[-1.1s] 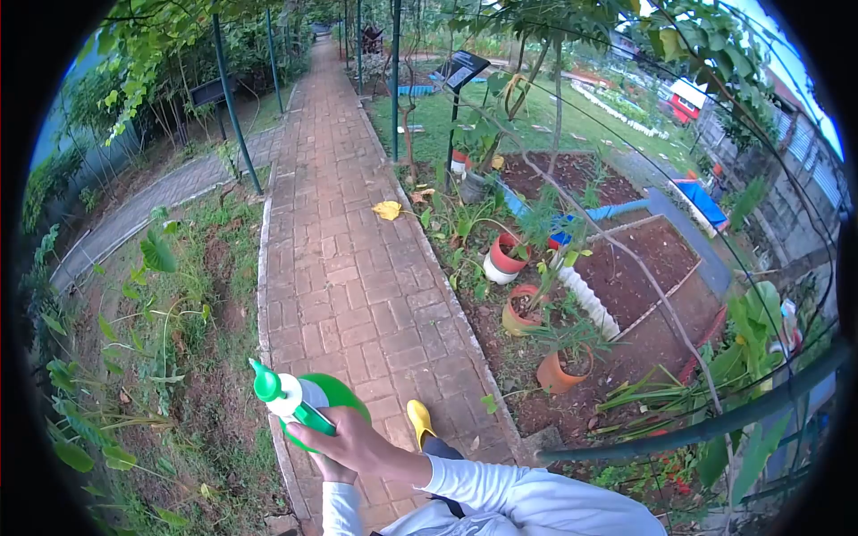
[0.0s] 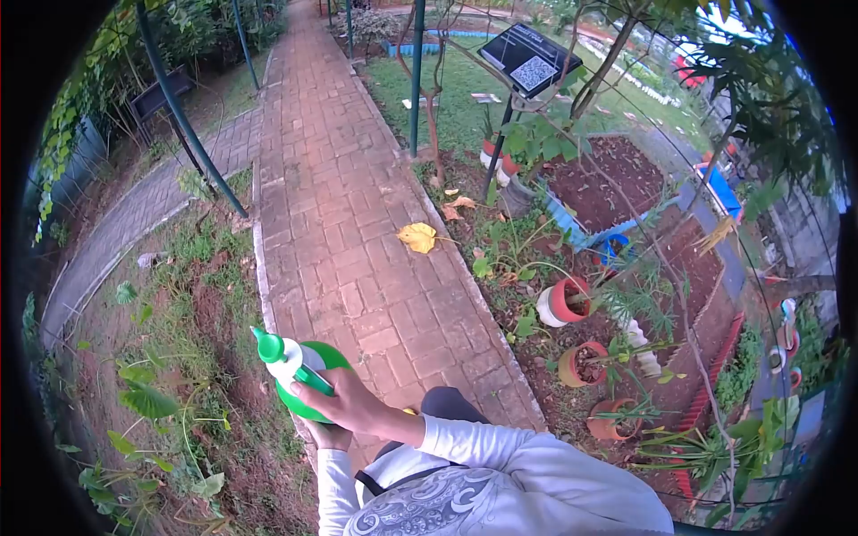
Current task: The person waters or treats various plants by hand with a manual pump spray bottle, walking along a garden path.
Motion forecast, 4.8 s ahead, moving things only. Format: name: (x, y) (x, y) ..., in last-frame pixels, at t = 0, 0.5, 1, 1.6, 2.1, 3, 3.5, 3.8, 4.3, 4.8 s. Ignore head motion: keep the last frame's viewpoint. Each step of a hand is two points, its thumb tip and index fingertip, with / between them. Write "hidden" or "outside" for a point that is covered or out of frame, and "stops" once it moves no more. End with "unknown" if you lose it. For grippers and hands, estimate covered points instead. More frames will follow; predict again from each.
green and white pump spray bottle: (307, 377) (288, 212) (273, 122) (298, 70) (304, 42) (312, 22) (309, 13) (305, 11) stops
left hand: (292, 403)/(314, 381) (267, 257)/(295, 247) (256, 160)/(276, 155) (284, 89)/(299, 91) (291, 60)/(302, 61) (302, 32)/(310, 34) (301, 21)/(308, 23) (299, 16)/(304, 18) (295, 21)/(301, 22) (291, 17)/(297, 18)
right hand: (297, 391)/(302, 399) (282, 179)/(289, 196) (272, 91)/(276, 101) (302, 51)/(305, 55) (308, 27)/(310, 30) (314, 13)/(315, 15) (311, 5)/(310, 8) (306, 5)/(305, 8) stops

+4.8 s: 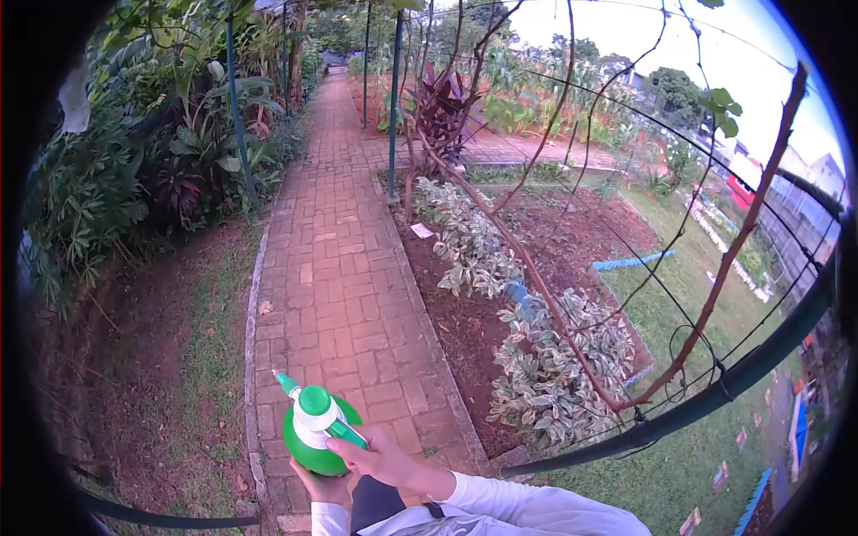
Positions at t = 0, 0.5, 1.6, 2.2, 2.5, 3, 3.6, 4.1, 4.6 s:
green and white pump spray bottle: (320, 427) (274, 266) (293, 147) (313, 121) (318, 109) (320, 103) (327, 96) (326, 91) (323, 87)
left hand: (286, 456)/(317, 434) (252, 299)/(275, 291) (276, 164)/(290, 167) (299, 134)/(310, 137) (305, 122)/(314, 124) (308, 114)/(316, 115) (318, 104)/(325, 106) (317, 99)/(323, 100) (316, 94)/(321, 95)
right hand: (335, 443)/(348, 458) (272, 245)/(272, 258) (297, 131)/(299, 136) (318, 108)/(319, 112) (322, 97)/(323, 100) (322, 93)/(323, 96) (329, 87)/(330, 90) (328, 82)/(329, 84) (325, 79)/(326, 81)

